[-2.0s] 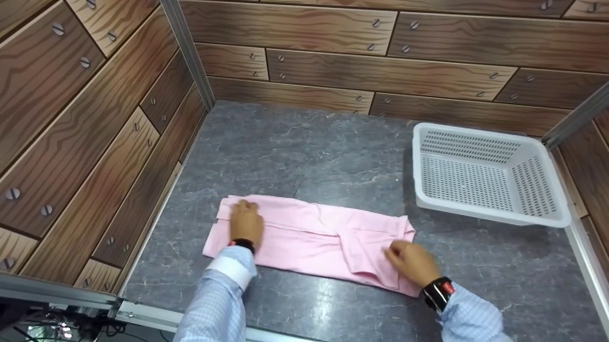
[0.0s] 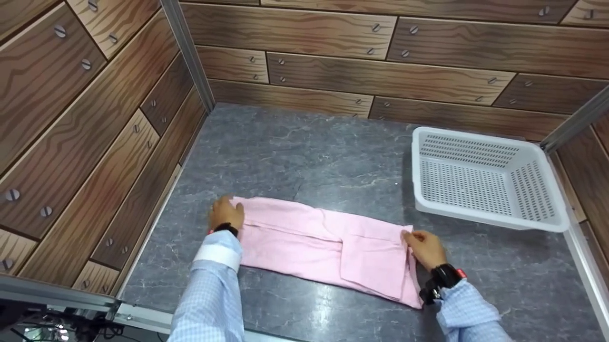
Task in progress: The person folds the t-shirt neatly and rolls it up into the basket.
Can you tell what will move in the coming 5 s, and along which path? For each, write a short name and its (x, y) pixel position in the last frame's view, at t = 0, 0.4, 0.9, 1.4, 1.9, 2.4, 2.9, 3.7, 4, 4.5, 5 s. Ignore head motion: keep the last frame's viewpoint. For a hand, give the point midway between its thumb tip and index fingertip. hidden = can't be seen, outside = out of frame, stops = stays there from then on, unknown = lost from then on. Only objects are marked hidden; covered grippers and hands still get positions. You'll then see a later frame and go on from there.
pink t-shirt: (318, 246) (318, 246) (319, 246) (318, 244) (316, 242) (316, 224) (315, 224) (312, 210) (316, 205) stops
left hand: (249, 204) (245, 201) (246, 203) (267, 204) (286, 218) (291, 219) (286, 229) (290, 228) (299, 227) (297, 228) (306, 228)
right hand: (412, 237) (413, 234) (409, 233) (405, 233) (375, 250) (373, 222) (342, 250) (348, 229) (354, 220) (321, 250) (334, 239)

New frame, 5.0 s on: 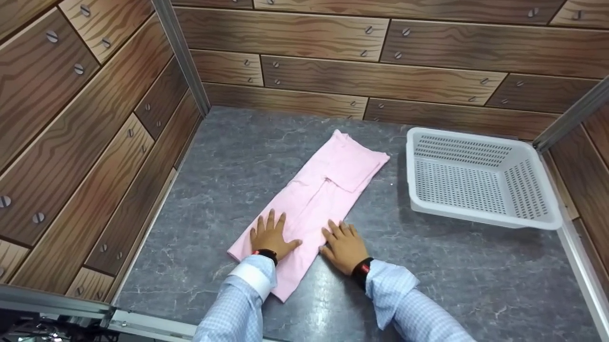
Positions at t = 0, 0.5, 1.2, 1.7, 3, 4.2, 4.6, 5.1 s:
pink t-shirt: (312, 206) (333, 202) (345, 199) (345, 195) (345, 196) (346, 192) (346, 187) (347, 185)
left hand: (302, 230) (321, 233) (337, 249) (344, 245) (315, 261) (315, 228) (317, 211) (320, 214)
right hand: (330, 241) (357, 227) (360, 242) (363, 243) (381, 277) (389, 234) (388, 216) (381, 213)

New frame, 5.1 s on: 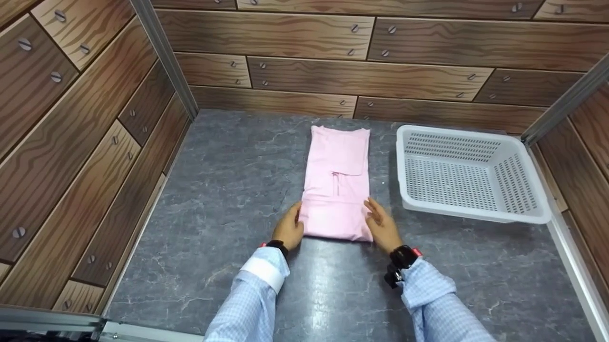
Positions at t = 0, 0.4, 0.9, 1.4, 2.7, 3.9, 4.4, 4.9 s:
pink t-shirt: (338, 185) (338, 184) (337, 185) (337, 190) (335, 208) (337, 210) stops
left hand: (312, 215) (329, 232) (324, 233) (323, 239) (308, 256) (315, 222) (311, 230) (311, 225)
right hand: (373, 212) (348, 236) (350, 235) (354, 241) (374, 263) (374, 237) (375, 230) (374, 227)

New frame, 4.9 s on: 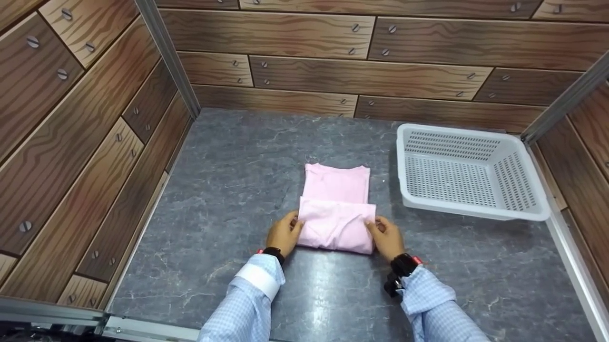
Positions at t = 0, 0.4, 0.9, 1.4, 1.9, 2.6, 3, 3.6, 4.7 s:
pink t-shirt: (336, 210) (335, 209) (336, 208) (337, 207) (337, 208) (337, 211) (333, 213) (336, 220) (343, 245)
left hand: (312, 222) (309, 223) (309, 220) (325, 231) (322, 237) (314, 241) (312, 242) (311, 241) (316, 237)
right hand: (374, 224) (375, 227) (381, 228) (364, 230) (363, 235) (366, 248) (371, 248) (375, 249) (385, 244)

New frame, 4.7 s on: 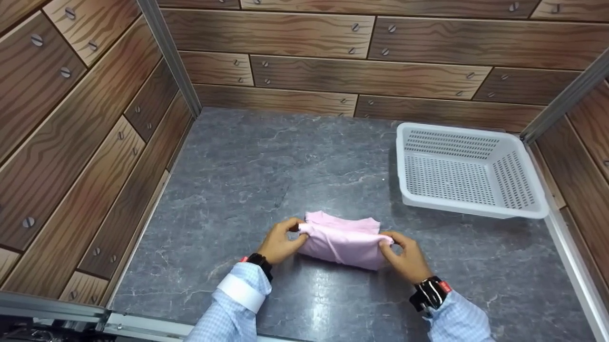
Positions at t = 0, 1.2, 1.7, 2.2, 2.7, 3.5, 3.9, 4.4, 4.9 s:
pink t-shirt: (343, 242) (344, 229) (344, 229) (343, 230) (342, 230) (341, 229) (341, 229) (342, 231) (344, 239)
left hand: (317, 235) (319, 228) (318, 224) (316, 223) (322, 217) (338, 226) (335, 227) (314, 223) (316, 241)
right hand: (385, 242) (386, 230) (387, 225) (385, 228) (379, 217) (351, 231) (358, 228) (396, 228) (381, 242)

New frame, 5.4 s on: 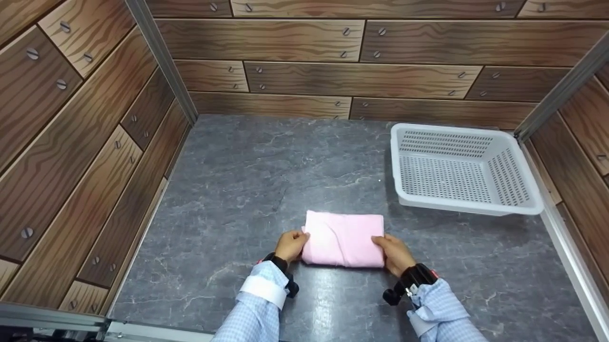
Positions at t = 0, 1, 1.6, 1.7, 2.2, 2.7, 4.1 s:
pink t-shirt: (344, 239) (371, 193) (417, 173) (423, 172) (445, 170) (446, 173) (433, 179)
left hand: (315, 241) (340, 191) (382, 173) (388, 172) (414, 168) (424, 176) (427, 181)
right hand: (376, 240) (407, 201) (453, 178) (459, 177) (481, 177) (483, 179) (466, 184)

